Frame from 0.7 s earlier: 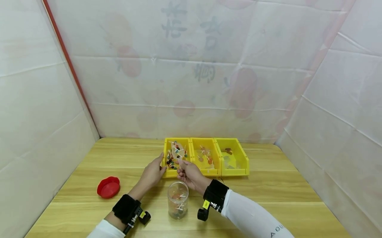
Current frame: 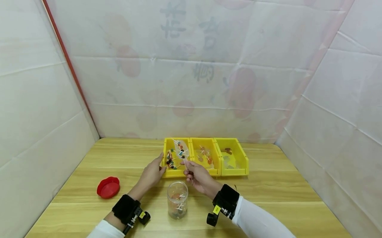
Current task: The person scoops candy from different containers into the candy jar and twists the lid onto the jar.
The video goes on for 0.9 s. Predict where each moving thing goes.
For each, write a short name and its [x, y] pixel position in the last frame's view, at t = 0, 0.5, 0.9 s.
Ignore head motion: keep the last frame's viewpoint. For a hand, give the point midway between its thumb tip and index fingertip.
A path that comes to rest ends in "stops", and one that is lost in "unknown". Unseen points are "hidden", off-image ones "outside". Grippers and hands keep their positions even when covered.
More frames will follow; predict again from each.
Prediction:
scoopful of colorful lollipops: [181, 151] [185, 155] [190, 156]
right hand: [186, 164] [193, 166] [199, 166]

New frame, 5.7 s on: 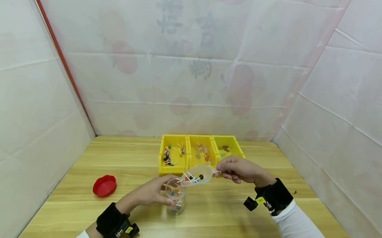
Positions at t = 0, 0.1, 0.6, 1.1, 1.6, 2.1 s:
translucent plastic scoop: [198, 175] [199, 175] [199, 176] [199, 175] [198, 163] [194, 158]
left hand: [181, 192] [180, 192] [181, 193] [181, 194] [179, 189] [168, 169]
right hand: [221, 174] [221, 174] [222, 174] [222, 170] [217, 163] [208, 159]

